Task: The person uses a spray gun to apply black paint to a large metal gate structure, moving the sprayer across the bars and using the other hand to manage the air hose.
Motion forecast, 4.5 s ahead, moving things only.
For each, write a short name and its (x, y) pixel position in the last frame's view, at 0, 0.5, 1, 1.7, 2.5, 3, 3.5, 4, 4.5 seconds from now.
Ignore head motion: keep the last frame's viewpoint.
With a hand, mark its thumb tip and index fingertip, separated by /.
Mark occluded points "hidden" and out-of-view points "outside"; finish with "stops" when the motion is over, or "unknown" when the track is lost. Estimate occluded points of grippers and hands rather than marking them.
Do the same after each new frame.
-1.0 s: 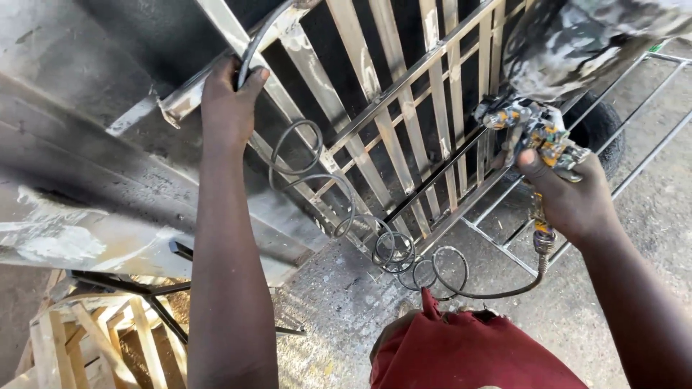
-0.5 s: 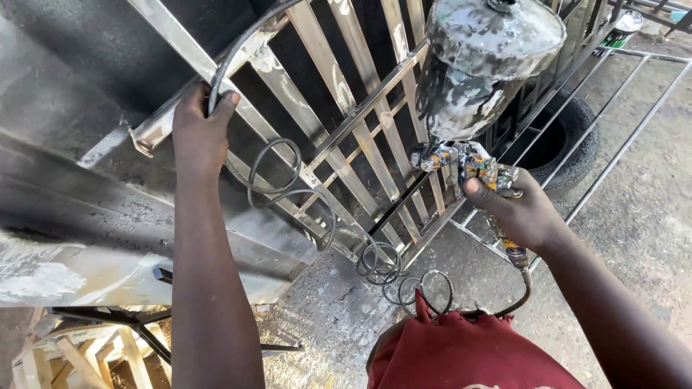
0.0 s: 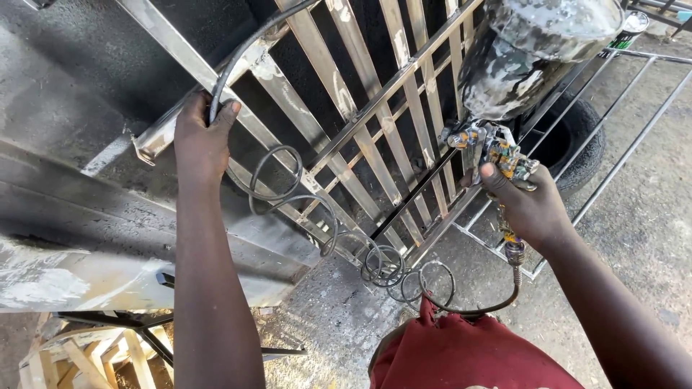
paint-splattered spray gun with metal cup: (506, 108) (477, 132) (506, 109) (529, 101) (499, 117) (460, 116) (420, 86) (473, 59) (458, 139)
coiled gray air hose: (303, 199) (302, 199) (304, 201) (277, 160) (278, 136) (266, 136) (272, 133) (271, 147) (268, 172)
left hand: (238, 103)/(224, 103) (237, 106)/(224, 108) (239, 108)/(233, 118) outside outside outside outside unknown
right hand: (474, 152)/(476, 181) (465, 181)/(459, 195) (473, 174)/(464, 180) (494, 169)/(481, 170) (474, 190)/(462, 190) (461, 187)/(451, 189) (440, 145)/(443, 162) (466, 122)/(463, 147) (469, 196)/(460, 219)

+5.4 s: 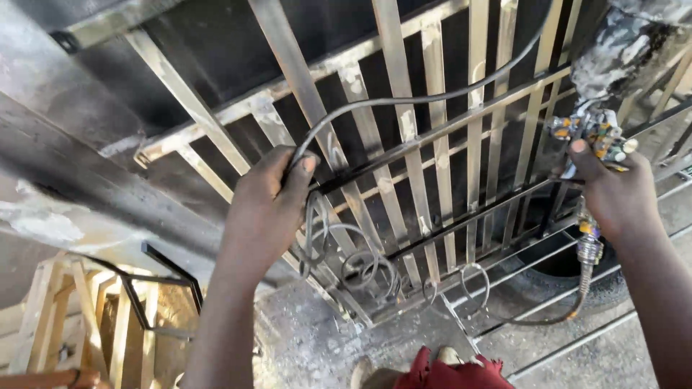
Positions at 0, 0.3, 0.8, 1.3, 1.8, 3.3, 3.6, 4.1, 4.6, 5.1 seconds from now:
paint-splattered spray gun with metal cup: (600, 92) (530, 126) (614, 78) (527, 94) (491, 94) (674, 46) (569, 87) (439, 134) (418, 143) (647, 49)
coiled gray air hose: (335, 227) (378, 221) (356, 228) (329, 210) (311, 214) hidden (302, 217) (304, 221) (300, 224) (298, 237)
left hand: (312, 165)/(313, 186) (352, 161)/(345, 189) (290, 153)/(301, 170) (234, 136)/(256, 151) (176, 130)/(202, 166) unknown
right hand: (572, 140)/(562, 161) (524, 173)/(508, 179) (586, 133)/(573, 156) (524, 148)/(511, 155) (499, 138)/(498, 163) (650, 100)/(625, 119) (573, 131)/(561, 133) (457, 177)/(457, 199) (443, 187)/(446, 210) (628, 95)/(608, 128)

